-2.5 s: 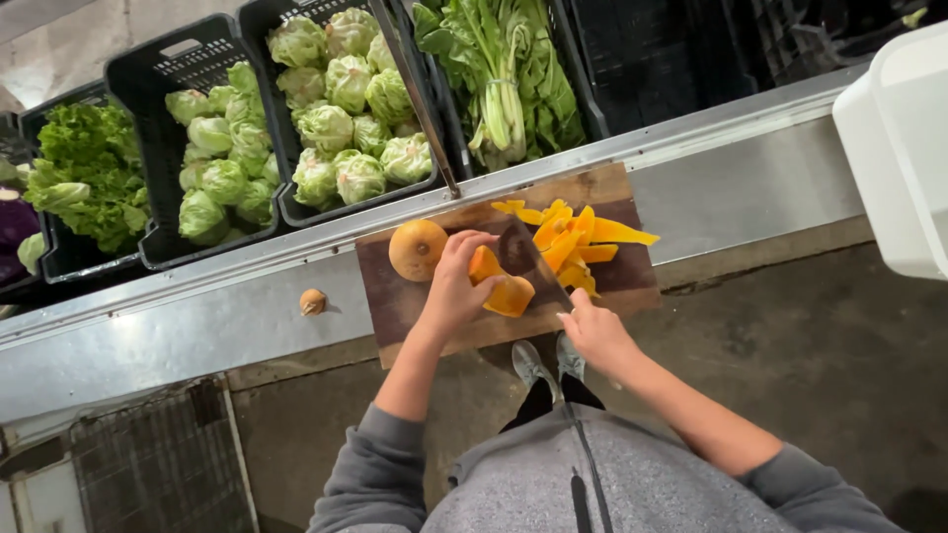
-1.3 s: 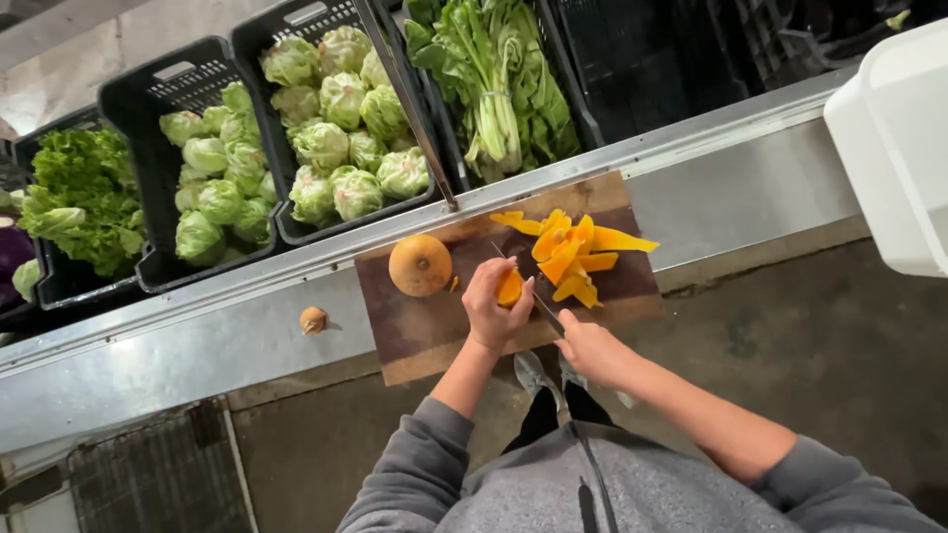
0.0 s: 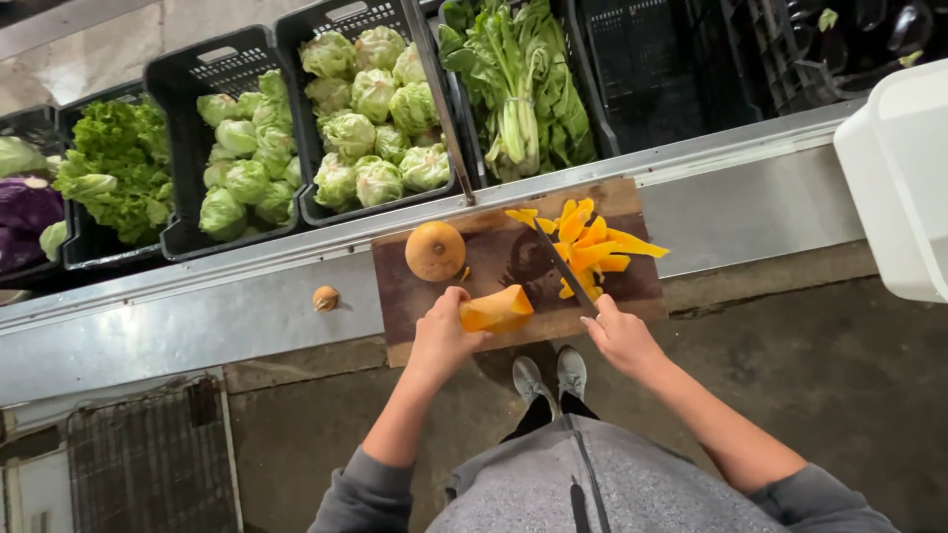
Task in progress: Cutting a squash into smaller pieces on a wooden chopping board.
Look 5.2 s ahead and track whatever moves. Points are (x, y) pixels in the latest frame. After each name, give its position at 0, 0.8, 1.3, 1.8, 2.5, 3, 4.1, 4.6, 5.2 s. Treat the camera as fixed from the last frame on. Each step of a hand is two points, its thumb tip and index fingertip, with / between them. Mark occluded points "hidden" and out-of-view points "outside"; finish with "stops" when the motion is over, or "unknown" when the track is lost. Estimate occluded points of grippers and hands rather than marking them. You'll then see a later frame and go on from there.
large kitchen knife with white handle: (573, 281) (546, 326) (546, 330) (542, 309) (533, 309) (529, 295) (534, 285) stops
long butternut squash piece: (495, 309) (523, 298) stops
left hand: (489, 332)/(465, 299) (525, 328)/(500, 300) (527, 327)/(498, 305) (532, 321)/(504, 303) stops
right hand: (585, 320)/(602, 313) (590, 366)/(589, 357) (593, 375)/(593, 366) (581, 346)/(581, 338) (576, 352)/(570, 334) (565, 339)/(563, 324) (563, 313)/(561, 304) (570, 334)/(569, 317) (565, 316)/(560, 300)

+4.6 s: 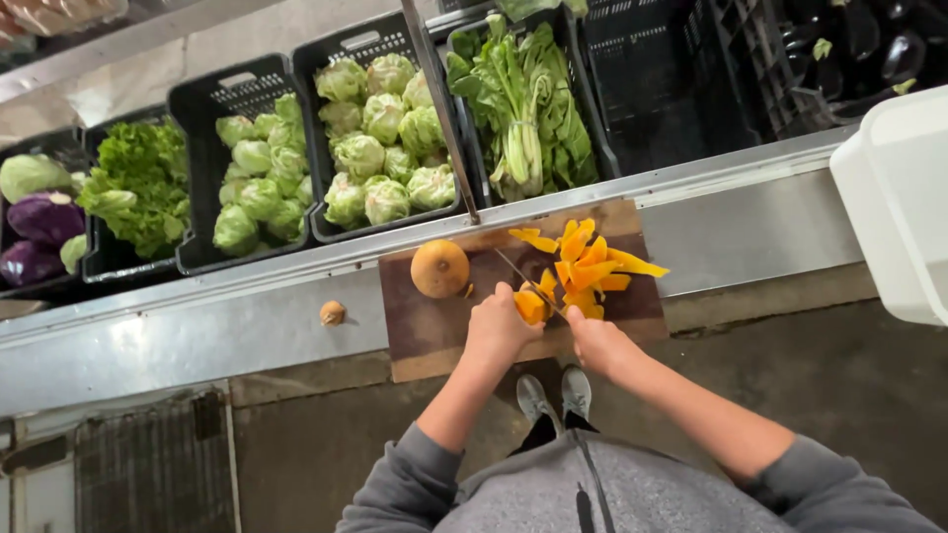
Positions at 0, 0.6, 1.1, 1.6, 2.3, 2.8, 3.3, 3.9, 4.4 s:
large kitchen knife with white handle: (545, 296) (542, 292) (557, 297) (578, 298) (571, 286) (543, 325) (555, 314) (556, 339) (551, 339)
left hand: (542, 326)/(510, 303) (543, 327)/(510, 305) (533, 330)/(504, 301) (506, 345)/(486, 311) (523, 333)/(505, 300) (523, 329)/(499, 278) (528, 332)/(510, 291) (527, 332)/(490, 288) (517, 317)/(487, 287)
right hand: (578, 341)/(576, 325) (572, 323)/(568, 308) (572, 329)/(578, 318) (580, 333)/(594, 320) (577, 318)/(587, 305) (567, 363)/(575, 351) (578, 352)/(587, 342) (580, 372)/(586, 360) (584, 385)/(589, 373)

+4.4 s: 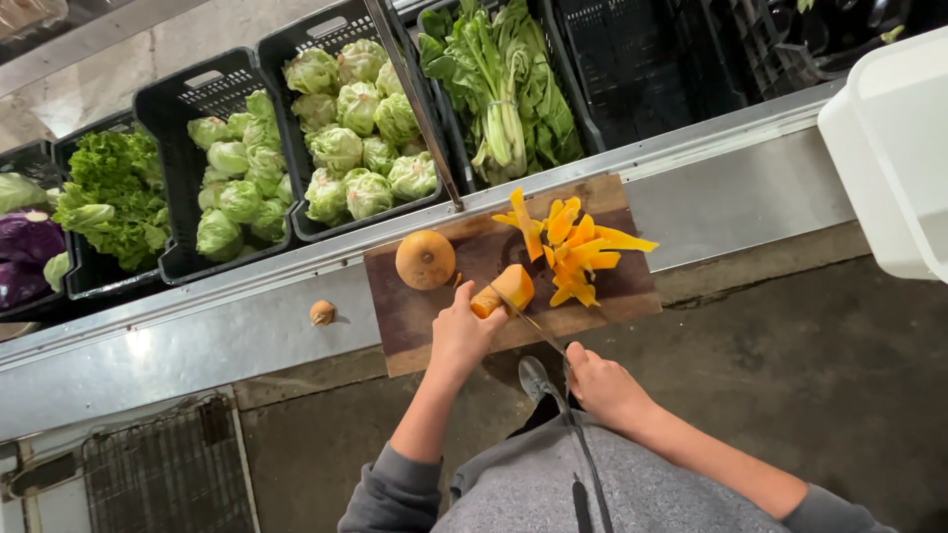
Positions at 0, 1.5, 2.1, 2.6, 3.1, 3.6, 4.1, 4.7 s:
large kitchen knife with white handle: (539, 329) (533, 309) (519, 285) (525, 282) (531, 280) (537, 312) (537, 322) (542, 310)
left hand: (501, 310)/(470, 282) (524, 306)/(500, 292) (527, 310)/(498, 298) (528, 315)/(501, 305) (527, 310)/(500, 301) (521, 329)/(492, 296) (522, 327)/(501, 296) (521, 310)/(503, 297)
right hand: (574, 373)/(578, 361) (564, 343)/(567, 340) (553, 321)/(550, 311) (553, 314)/(553, 302) (559, 314)/(559, 305) (577, 352)/(578, 339) (580, 366)/(577, 351) (583, 363)/(583, 352)

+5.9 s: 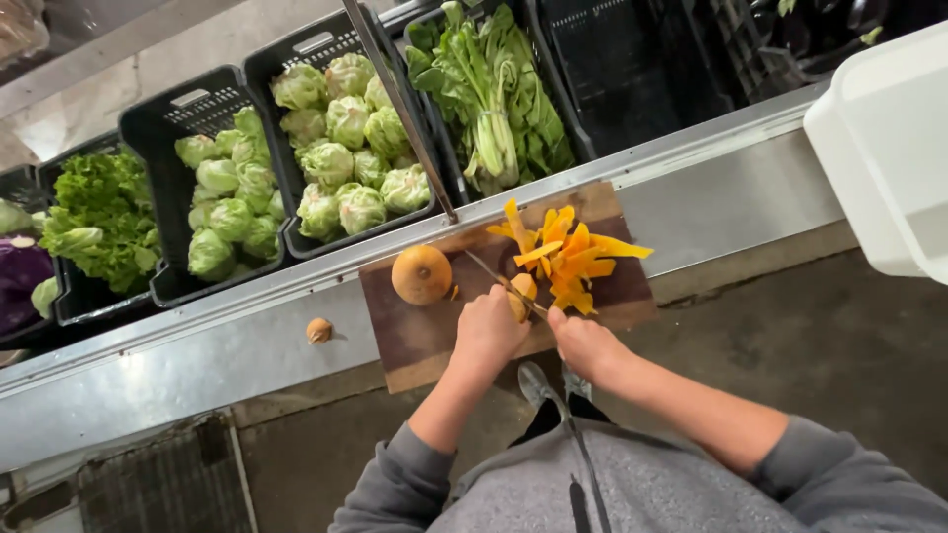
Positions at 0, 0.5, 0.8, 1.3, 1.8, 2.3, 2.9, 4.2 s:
large kitchen knife with white handle: (526, 301) (533, 303) (528, 296) (530, 291) (550, 282) (545, 315) (531, 338) (511, 297)
long butternut squash piece: (520, 298) (521, 297) (523, 295) (521, 304) (504, 315) (496, 307) (504, 302) (507, 295)
left hand: (525, 322)/(501, 306) (526, 320)/(504, 303) (526, 317)/(508, 299) (529, 323)/(507, 305) (504, 339)/(473, 315) (496, 349)/(469, 300) (513, 342)/(486, 295) (516, 331)/(484, 287)
right hand: (566, 334)/(561, 318) (565, 326)/(572, 332) (562, 320)/(566, 320) (560, 316)/(558, 307) (565, 311)/(573, 299) (559, 348)/(565, 332) (576, 382)/(576, 369) (549, 335)/(544, 322)

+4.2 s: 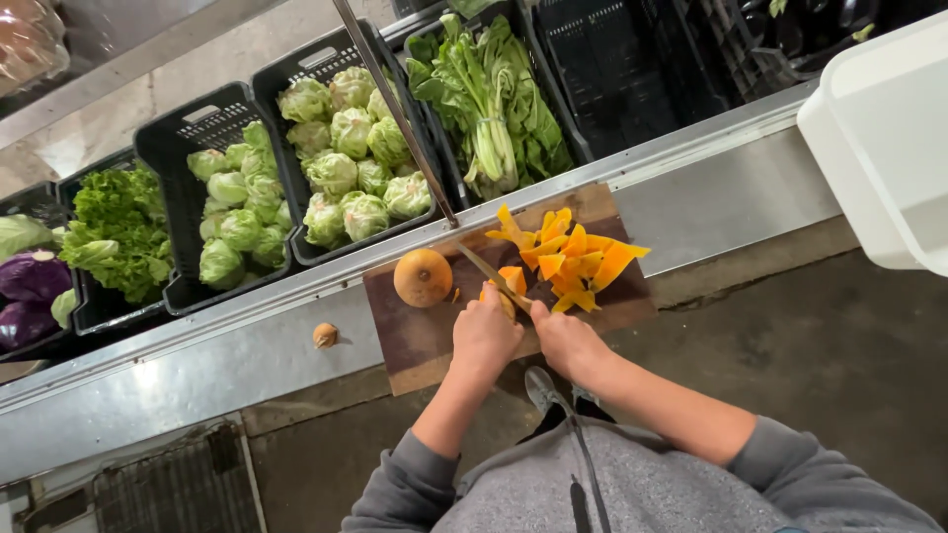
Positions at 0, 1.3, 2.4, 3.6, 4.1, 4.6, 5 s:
large kitchen knife with white handle: (512, 293) (539, 293) (548, 245) (553, 338) (548, 327) (559, 325) (530, 305)
long butternut squash piece: (508, 290) (504, 305) (474, 303) (513, 308) (516, 310) (505, 309) (505, 311)
left hand: (518, 325)/(486, 282) (509, 341)/(479, 296) (487, 312)/(453, 293) (532, 340)/(498, 319) (527, 348)/(502, 325) (513, 344)/(491, 317) (513, 345)/(491, 317)
right hand: (550, 330)/(545, 317) (550, 314)/(556, 305) (540, 275)/(542, 259) (582, 349)/(582, 342) (576, 341)/(575, 333) (587, 338)/(586, 329) (557, 315)/(556, 307)

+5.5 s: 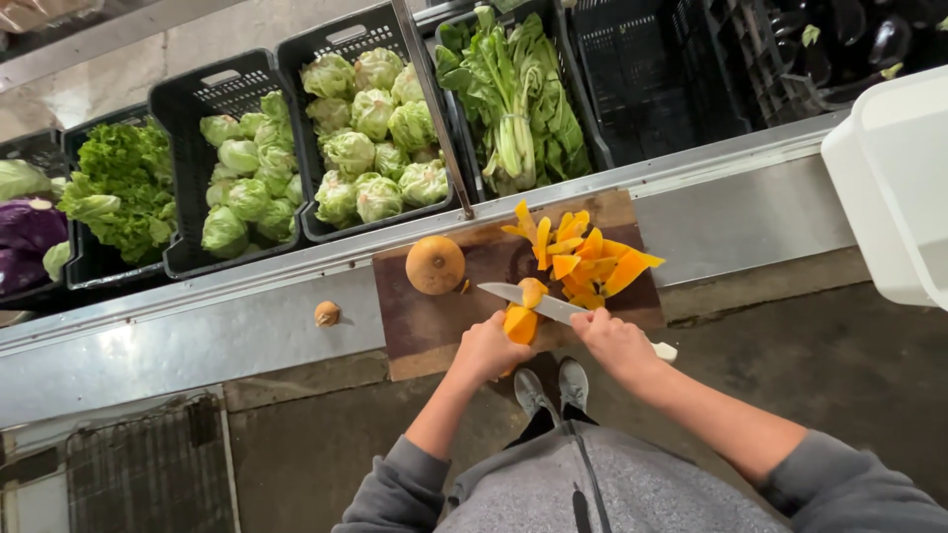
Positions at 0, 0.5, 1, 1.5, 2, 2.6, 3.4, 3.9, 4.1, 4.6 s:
large kitchen knife with white handle: (567, 312) (575, 310) (546, 298) (542, 288) (563, 294) (582, 340) (563, 323) (552, 306) (546, 296) (555, 279)
left hand: (530, 352)/(507, 325) (519, 351)/(506, 325) (527, 354)/(507, 333) (523, 353)/(502, 324) (537, 361)/(510, 346) (546, 347)/(523, 328) (543, 346)/(522, 323) (548, 347)/(522, 323) (549, 347)/(522, 323) (532, 333)/(537, 348)
right hand: (594, 326)/(592, 319) (604, 328)/(599, 318) (572, 317)/(568, 310) (571, 307)/(568, 302) (579, 322)/(589, 313) (616, 357)/(613, 349) (594, 338)/(590, 330) (580, 321)/(581, 315) (573, 314)/(571, 306) (579, 307)/(582, 295)

